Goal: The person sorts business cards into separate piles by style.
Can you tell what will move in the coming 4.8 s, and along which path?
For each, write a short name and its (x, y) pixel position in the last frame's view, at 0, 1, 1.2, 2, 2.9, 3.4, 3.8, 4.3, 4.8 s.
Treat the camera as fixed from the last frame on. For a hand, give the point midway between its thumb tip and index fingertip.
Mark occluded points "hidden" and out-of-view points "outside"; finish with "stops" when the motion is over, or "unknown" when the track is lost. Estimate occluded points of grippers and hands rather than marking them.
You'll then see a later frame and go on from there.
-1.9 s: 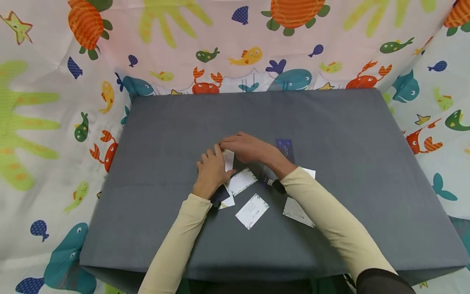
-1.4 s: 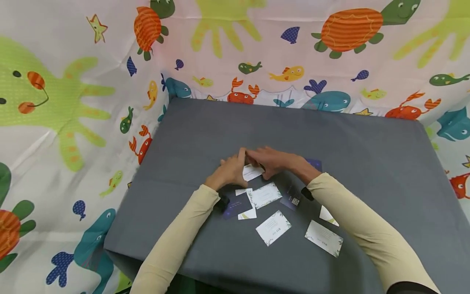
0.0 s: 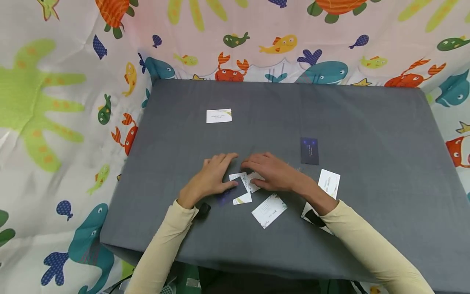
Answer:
white card with yellow stripe: (242, 189) (230, 165) (228, 162) (218, 166) (223, 153) (217, 114) (219, 117) stops
dark purple business card: (231, 193) (224, 177) (221, 179) stops
left hand: (240, 168) (222, 154) (222, 156) (220, 162) (217, 148) (210, 107) (212, 111) (219, 111) (297, 164)
right hand: (248, 174) (231, 166) (230, 167) (228, 167) (227, 146) (223, 109) (225, 112) (237, 109) (312, 153)

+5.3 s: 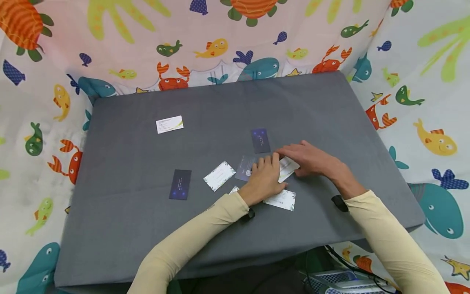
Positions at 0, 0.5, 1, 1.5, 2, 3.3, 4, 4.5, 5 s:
white card with yellow stripe: (287, 167) (274, 162) (168, 123) (163, 124) stops
dark purple business card: (180, 185) (180, 185) (180, 185) (180, 185) (180, 185) (200, 122) (193, 119) stops
dark purple business card: (260, 140) (260, 140) (260, 140) (260, 140) (260, 140) (260, 140) (260, 140) (257, 140) (232, 127)
left hand: (283, 172) (266, 157) (168, 124) (161, 124) (168, 148) (199, 117) (232, 136) (260, 135) (229, 126)
right hand: (286, 162) (276, 155) (177, 119) (168, 120) (174, 147) (209, 116) (238, 125) (263, 141) (239, 122)

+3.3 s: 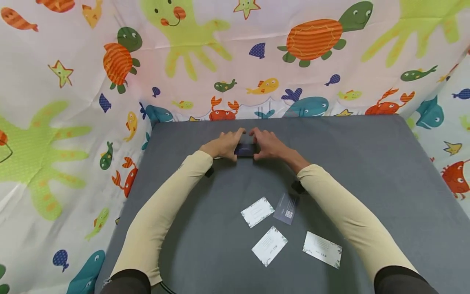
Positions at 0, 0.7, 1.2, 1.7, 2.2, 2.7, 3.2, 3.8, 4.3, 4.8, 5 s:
dark purple business card: (299, 173) (299, 173) (302, 175) (278, 159) (238, 150) (242, 150) (242, 149) (242, 149) hidden hidden hidden
purple card with QR code: (286, 208) (286, 208) (286, 208) (286, 208) (286, 208) (286, 208) (286, 208) (290, 195) (246, 148) (240, 151) (242, 149)
left hand: (244, 145) (275, 167) (305, 170) (273, 157) (235, 150) (242, 151) (285, 195) (286, 189) (243, 144) (238, 145) (241, 157)
right hand: (254, 145) (283, 157) (308, 177) (285, 154) (242, 144) (248, 149) (291, 196) (297, 192) (254, 147) (246, 149) (252, 162)

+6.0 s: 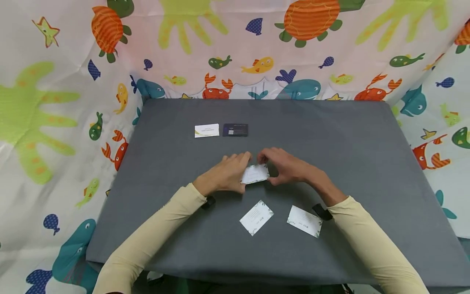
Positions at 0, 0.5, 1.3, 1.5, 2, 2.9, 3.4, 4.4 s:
white card with leafy border: (256, 174) (267, 131) (267, 129) (267, 129) (267, 129) hidden hidden hidden
white card with leafy border: (256, 217) (256, 217) (256, 217) (256, 217) (262, 211) (269, 130) (267, 131) (270, 128)
left hand: (249, 174) (263, 131) (261, 170) (256, 191) (257, 213) (264, 131) (262, 131) (302, 208)
right hand: (264, 170) (274, 128) (269, 166) (268, 190) (263, 201) (277, 125) (273, 126) (310, 214)

